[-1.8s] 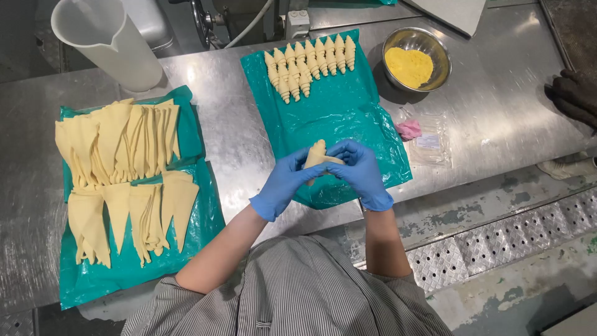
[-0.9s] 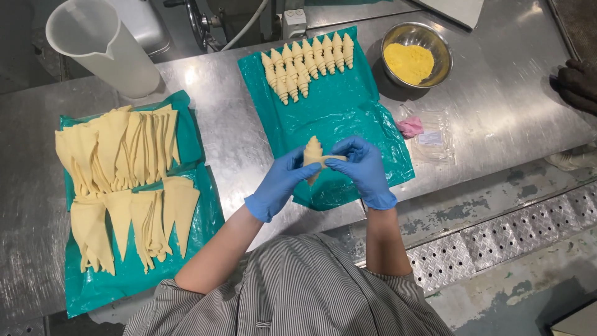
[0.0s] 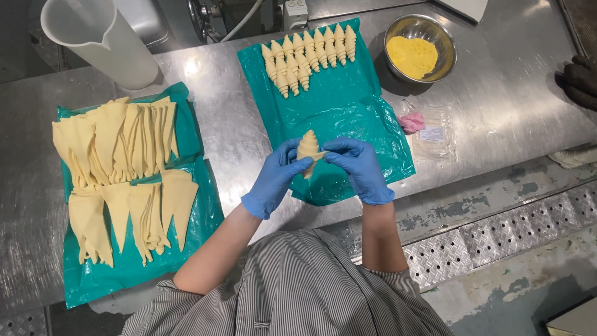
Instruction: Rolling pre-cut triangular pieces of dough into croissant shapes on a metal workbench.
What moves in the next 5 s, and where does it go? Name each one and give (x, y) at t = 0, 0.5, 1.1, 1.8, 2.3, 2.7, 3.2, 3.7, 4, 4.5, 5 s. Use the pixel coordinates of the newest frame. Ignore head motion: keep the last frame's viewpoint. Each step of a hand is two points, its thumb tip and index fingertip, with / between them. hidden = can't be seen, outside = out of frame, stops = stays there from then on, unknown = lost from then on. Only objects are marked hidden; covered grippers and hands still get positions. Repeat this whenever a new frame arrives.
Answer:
rolled dough croissant: (308, 152) (306, 148) (324, 89) (314, 71) (306, 85) stops
piece of croissant dough: (183, 200) (183, 200) (183, 200) (183, 200) (183, 200) (183, 200) (176, 215) (307, 168) (340, 201) (314, 197) (223, 193)
left hand: (308, 159)/(309, 142) (290, 146)/(307, 141) (258, 162)/(259, 170) (266, 164)/(262, 170) (230, 159)/(229, 158) (175, 206)/(173, 192) (186, 199)/(182, 195) (286, 204)/(295, 197) (336, 216)/(344, 205) (320, 218)/(323, 212) (243, 226)/(250, 222)
right hand: (328, 157)/(328, 146) (317, 154)/(315, 137) (316, 94)/(322, 91) (316, 76)/(321, 69) (271, 152)/(267, 143) (265, 200)/(257, 194) (260, 213)/(254, 207) (305, 172)/(289, 167) (337, 207)/(332, 195) (310, 201)/(308, 194) (204, 159)/(203, 163)

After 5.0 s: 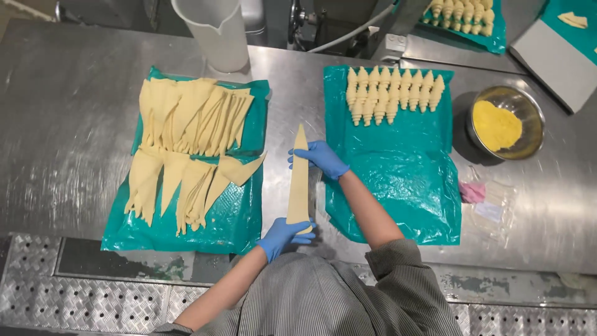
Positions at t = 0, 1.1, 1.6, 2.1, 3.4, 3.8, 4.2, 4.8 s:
left hand: (306, 222)/(310, 220) (305, 234)/(304, 240) (303, 221)/(302, 231) (286, 228)/(285, 216) (287, 219)/(287, 212) (293, 231)/(297, 212) (295, 232)/(298, 213) (298, 216)/(300, 200)
right hand: (295, 152)/(290, 154) (286, 127)/(285, 128) (291, 129)/(301, 116) (292, 224)/(292, 213) (305, 213)/(306, 208) (300, 227)/(299, 205) (299, 229)/(298, 209) (303, 203)/(301, 187)

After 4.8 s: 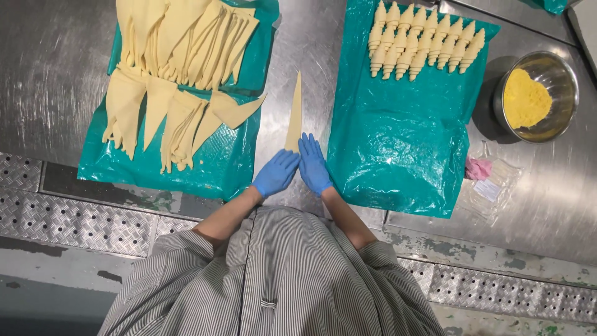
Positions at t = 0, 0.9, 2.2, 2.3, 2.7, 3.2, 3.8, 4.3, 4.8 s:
piece of croissant dough: (295, 126) (311, 124) (307, 158) (307, 165) (302, 164) (300, 167) (303, 164) (299, 155) (300, 154)
left hand: (293, 171)/(298, 154) (306, 128)/(311, 118) (310, 164)/(313, 141) (306, 163)/(311, 142) (302, 160)/(310, 143) (301, 163)/(309, 143) (305, 161)/(311, 139) (304, 156)/(310, 136) (302, 156)/(307, 137)
right hand: (300, 157)/(301, 139) (314, 133)/(310, 127) (318, 154)/(325, 154) (321, 156)/(326, 155) (323, 157)/(326, 151) (327, 164)/(329, 159) (325, 158)/(327, 151) (324, 152)/(329, 140) (325, 150)/(329, 141)

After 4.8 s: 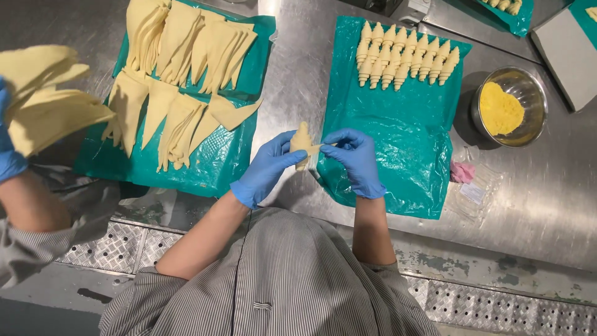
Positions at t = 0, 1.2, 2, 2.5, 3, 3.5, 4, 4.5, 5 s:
piece of croissant dough: (301, 146) (339, 149) (410, 79) (408, 73) stops
piece of croissant dough: (231, 113) (231, 113) (231, 113) (231, 113) (233, 113) (243, 105) (338, 159) (335, 165) (328, 152)
left hand: (301, 153)/(305, 138) (327, 138)/(343, 150) (316, 158)/(310, 158) (313, 156)/(305, 158) (225, 116)/(220, 109) (242, 106)/(234, 95) (343, 147)/(347, 137) (321, 170)/(328, 174) (327, 172)/(332, 170)
right hand: (322, 149)/(326, 142) (342, 159)/(335, 149) (409, 83)/(415, 82) (362, 118)/(373, 105) (310, 166)/(309, 155) (327, 164)/(327, 154) (327, 173)/(327, 159) (332, 171)/(334, 157) (324, 159)/(320, 151)

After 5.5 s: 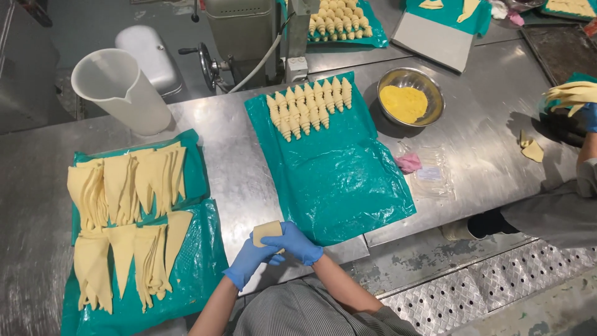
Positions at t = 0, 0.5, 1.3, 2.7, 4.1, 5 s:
piece of croissant dough: (268, 233) (254, 238) (244, 222) (244, 220) (235, 211) (233, 205)
left hand: (277, 245)/(280, 240) (267, 251)/(269, 248) (257, 256)/(266, 258) (257, 251)/(266, 260) (241, 247)/(238, 245) (247, 257)/(241, 236)
right hand: (265, 239)/(259, 234) (248, 240)/(245, 235) (228, 167)/(227, 171) (238, 169)/(235, 159) (249, 243)/(249, 238) (251, 256)/(246, 233)

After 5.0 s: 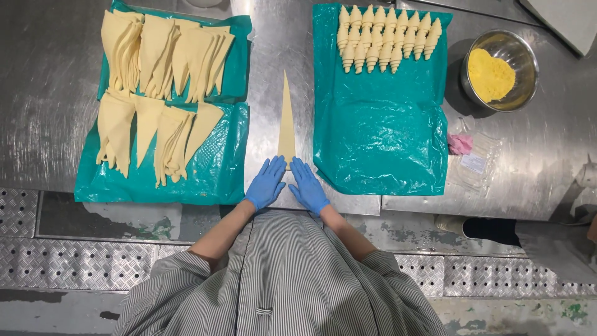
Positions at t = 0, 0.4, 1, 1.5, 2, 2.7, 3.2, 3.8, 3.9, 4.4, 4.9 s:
piece of croissant dough: (286, 129) (286, 132) (287, 133) (288, 125) (289, 127) (293, 126) (322, 141) (346, 158) (347, 159) (364, 163) (362, 161)
left hand: (284, 184)/(284, 163) (288, 190)/(289, 169) (289, 185)/(290, 164) (293, 170)/(291, 148) (290, 161)/(294, 147) (298, 143)/(296, 138) (315, 133)/(324, 129) (347, 162)/(352, 146) (348, 162)/(352, 145) (365, 171)/(371, 154) (364, 164)/(368, 149)
right hand: (289, 185)/(291, 161) (289, 188)/(289, 165) (293, 183)/(291, 163) (296, 166)/(295, 145) (305, 169)/(306, 150) (300, 165)/(310, 141) (325, 147)/(320, 145) (356, 161)/(361, 162) (360, 166)/(367, 168) (371, 169)/(374, 168) (374, 171)/(377, 165)

